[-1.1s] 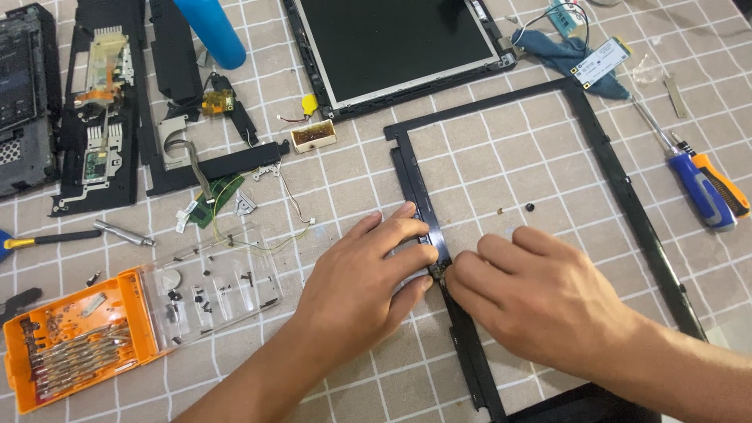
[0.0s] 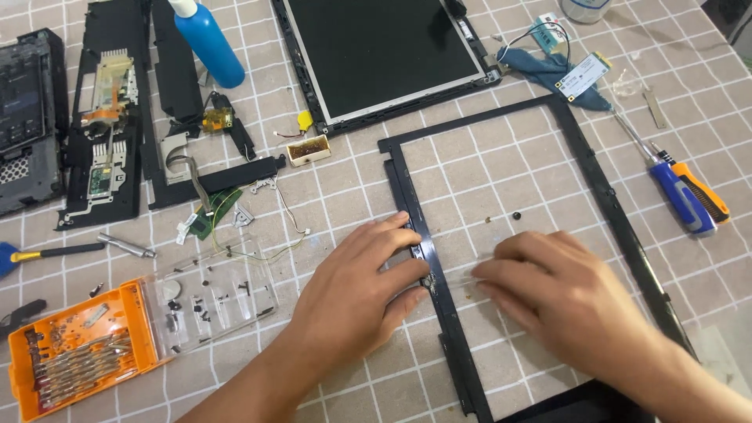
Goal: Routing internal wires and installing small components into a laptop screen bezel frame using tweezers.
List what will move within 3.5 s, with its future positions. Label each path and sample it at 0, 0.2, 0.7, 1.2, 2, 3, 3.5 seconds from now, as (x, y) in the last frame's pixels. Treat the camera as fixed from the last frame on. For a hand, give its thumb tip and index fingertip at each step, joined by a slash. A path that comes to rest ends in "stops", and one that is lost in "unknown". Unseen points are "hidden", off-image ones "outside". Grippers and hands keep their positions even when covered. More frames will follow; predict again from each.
thin metal pin tool: (469, 277) (445, 291) (437, 285) (444, 288) (443, 290) (440, 286) (443, 283)
right hand: (483, 287)/(479, 272) (467, 289)/(463, 288) (454, 279)/(464, 291) (459, 285)/(462, 291) (454, 284)/(465, 296) (454, 281)/(468, 298) (468, 283)/(463, 287)

